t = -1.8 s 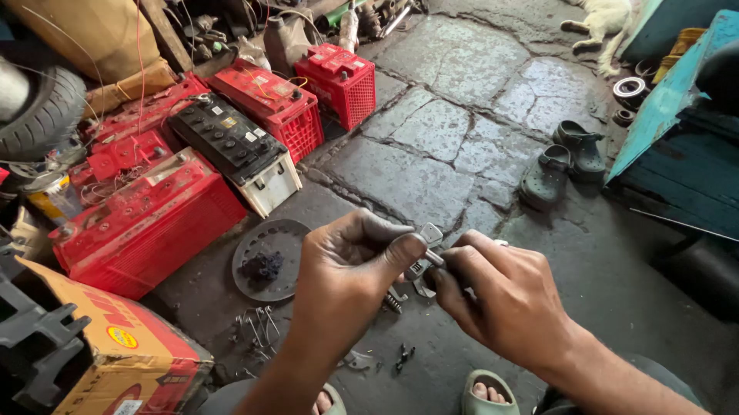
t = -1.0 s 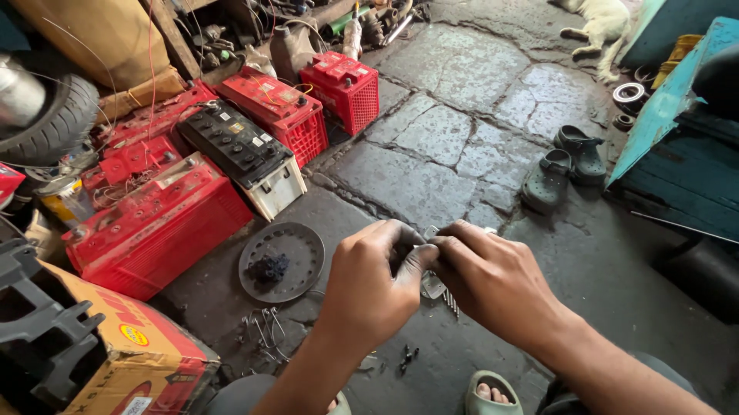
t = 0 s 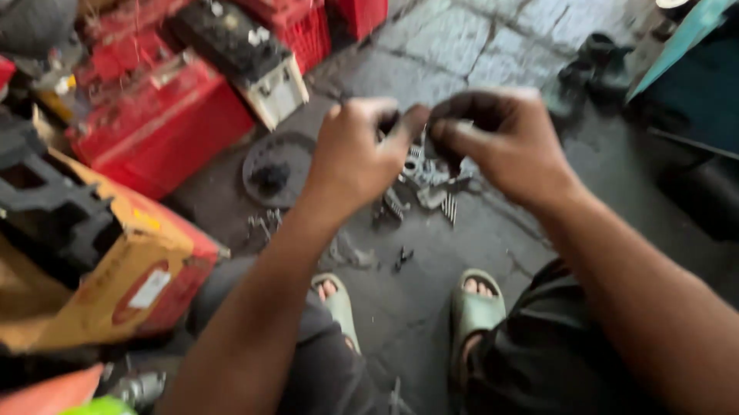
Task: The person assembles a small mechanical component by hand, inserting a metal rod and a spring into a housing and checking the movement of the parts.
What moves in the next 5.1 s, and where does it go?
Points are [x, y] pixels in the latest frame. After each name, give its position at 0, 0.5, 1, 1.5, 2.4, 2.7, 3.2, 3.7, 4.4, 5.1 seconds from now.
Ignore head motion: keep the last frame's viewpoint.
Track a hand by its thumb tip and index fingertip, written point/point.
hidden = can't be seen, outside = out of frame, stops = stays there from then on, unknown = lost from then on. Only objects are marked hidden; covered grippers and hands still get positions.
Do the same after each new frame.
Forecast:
small steel rod: [418, 129] [406, 141] [391, 155] [428, 78] [445, 113] [450, 108] [478, 110] [468, 127] [451, 115] [471, 124]
small dark piece of sandpaper: [442, 135] [445, 162] [443, 169] [447, 101] [487, 136] [496, 133] [466, 145] [456, 144] [503, 138] [472, 149]
left hand: [424, 108]/[390, 134] [432, 141]/[412, 141] [436, 130]/[417, 140] [413, 54]/[397, 102] [423, 97]/[421, 62] [429, 103]/[422, 70] [438, 106]/[434, 82] [425, 104]/[410, 137] [416, 102]/[418, 81] [441, 107]/[419, 119]
right hand: [439, 130]/[431, 127] [445, 138]/[435, 135] [441, 152]/[441, 143] [450, 95]/[446, 85] [508, 136]/[505, 115] [510, 129]/[506, 104] [472, 146]/[474, 129] [461, 149]/[464, 135] [502, 125]/[504, 115] [482, 151]/[486, 132]

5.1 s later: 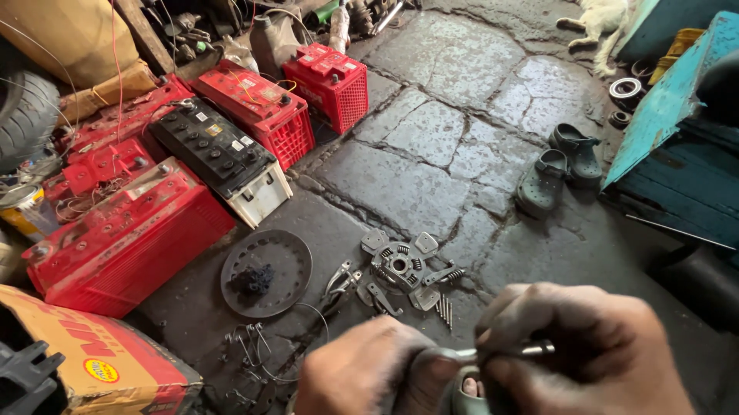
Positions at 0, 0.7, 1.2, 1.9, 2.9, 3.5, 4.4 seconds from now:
small steel rod: [491, 353] [470, 324] [459, 318] [434, 244] [429, 287] [436, 304] [443, 339]
small dark piece of sandpaper: [492, 369] [496, 330] [457, 322] [448, 254] [474, 302] [466, 336] [464, 341]
left hand: [458, 353]/[428, 351] [445, 322]/[425, 320] [429, 289]/[404, 308] [426, 246]/[418, 239] [399, 278]/[390, 275] [401, 286]/[390, 279] [419, 349]/[432, 329]
right hand: [504, 369]/[507, 351] [498, 335]/[504, 317] [451, 332]/[463, 323] [443, 257]/[440, 239] [464, 303]/[476, 300] [460, 339]/[470, 338] [457, 351]/[460, 350]

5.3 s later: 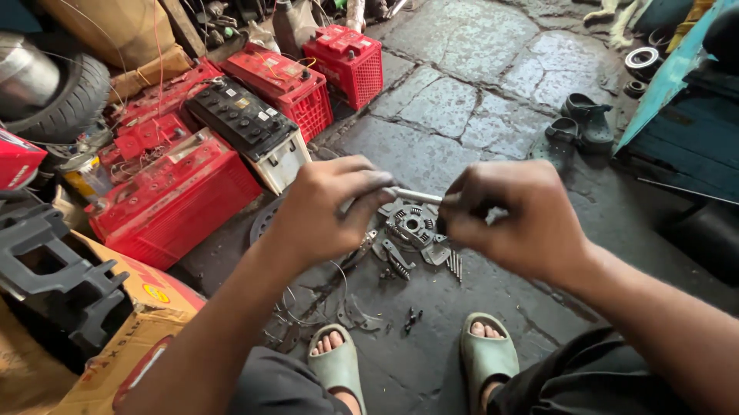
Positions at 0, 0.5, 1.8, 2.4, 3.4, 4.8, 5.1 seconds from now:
small steel rod: [416, 196] [437, 222] [404, 174] [433, 192] [430, 225] [429, 223] [424, 224]
small dark piece of sandpaper: [450, 213] [462, 233] [439, 221] [464, 193] [451, 229] [447, 230] [438, 232]
left hand: [388, 199]/[390, 182] [410, 232]/[424, 205] [397, 166]/[404, 143] [413, 200]/[425, 179] [416, 227]/[418, 218] [407, 226]/[421, 210] [412, 223]/[409, 221]
right hand: [450, 216]/[462, 214] [459, 240]/[475, 240] [441, 224]/[448, 226] [467, 178]/[455, 189] [454, 255]/[459, 243] [445, 238]/[446, 238] [445, 248]/[449, 236]

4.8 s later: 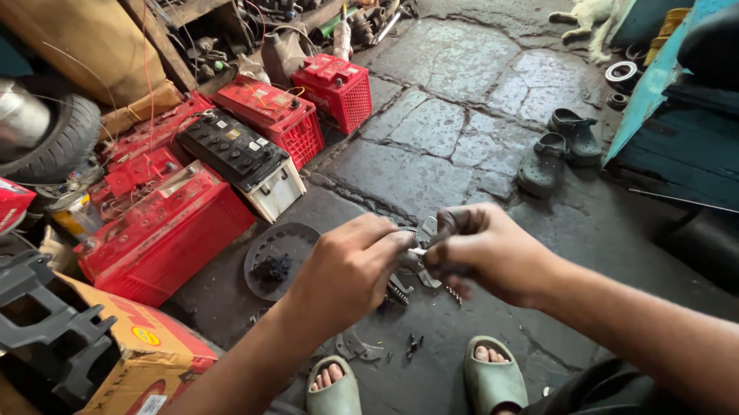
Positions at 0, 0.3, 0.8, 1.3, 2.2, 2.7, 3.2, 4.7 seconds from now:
small steel rod: [417, 250] [412, 252] [414, 250] [406, 235] [412, 241] [421, 247] [416, 246] [412, 241]
small dark piece of sandpaper: [436, 256] [427, 260] [433, 258] [433, 240] [442, 244] [432, 250] [431, 251] [428, 234]
left hand: [395, 255]/[408, 239] [401, 250]/[398, 249] [396, 257]/[407, 239] [385, 242]/[401, 226] [405, 249]/[410, 233] [411, 249]/[409, 253] [405, 241]/[392, 247] [396, 238]/[385, 245]
right hand: [435, 264]/[435, 264] [434, 275]/[437, 263] [433, 254]/[437, 254] [426, 234]/[428, 239] [441, 243]/[445, 244] [434, 264]/[445, 259] [436, 262]/[441, 258] [416, 253]/[424, 237]

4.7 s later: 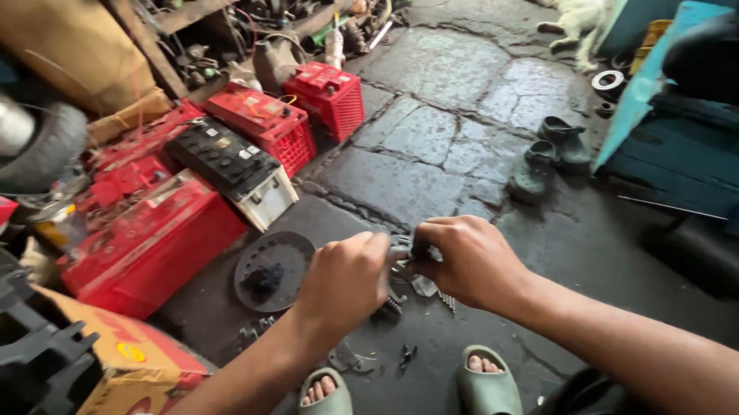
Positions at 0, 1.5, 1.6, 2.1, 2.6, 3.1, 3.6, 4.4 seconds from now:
small steel rod: [405, 256] hidden [401, 247] hidden hidden hidden [394, 241] [406, 252]
small dark piece of sandpaper: [421, 249] [414, 250] [414, 249] [443, 209] [472, 171] [444, 220] [441, 235] [426, 259]
left hand: [389, 253]/[378, 260] [394, 245]/[379, 257] [395, 239]/[381, 256] [386, 228]/[382, 239] [371, 354]/[350, 337] [399, 294]/[389, 284] [398, 244]/[386, 238] [391, 265]/[385, 261]
right hand: [410, 269]/[418, 252] [412, 268]/[404, 251] [416, 261]/[412, 246] [410, 253]/[388, 216] [477, 171]/[484, 158] [446, 214]/[435, 208] [440, 229]/[433, 231] [421, 261]/[428, 260]

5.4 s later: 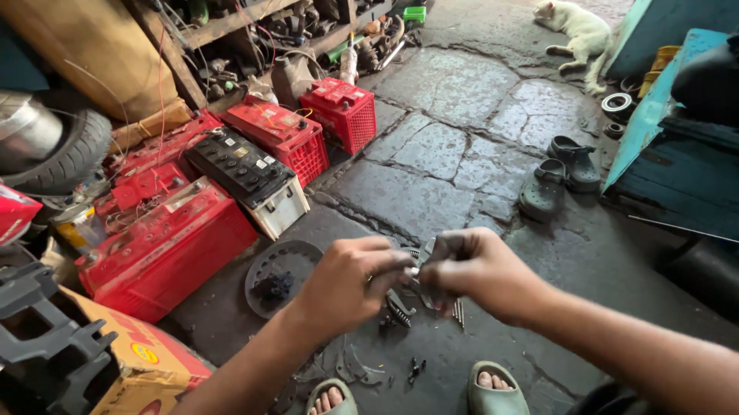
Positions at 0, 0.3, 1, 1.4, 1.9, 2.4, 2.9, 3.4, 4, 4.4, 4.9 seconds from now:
left hand: [400, 274]/[409, 258] [404, 268]/[397, 277] [406, 270]/[399, 277] [410, 266]/[396, 275] [404, 265]/[396, 265] [410, 267]/[408, 261] [410, 267]/[408, 261] [410, 275]/[408, 269] [410, 264]/[409, 255] [410, 266]/[404, 279] [417, 270]/[410, 277]
right hand: [422, 284]/[429, 287] [433, 301]/[436, 290] [430, 286]/[435, 281] [429, 300]/[434, 289] [430, 268]/[432, 265] [426, 283]/[430, 273] [429, 265]/[430, 271] [430, 284]/[436, 280] [428, 269]/[434, 267] [432, 292]/[438, 277] [433, 296]/[438, 284]

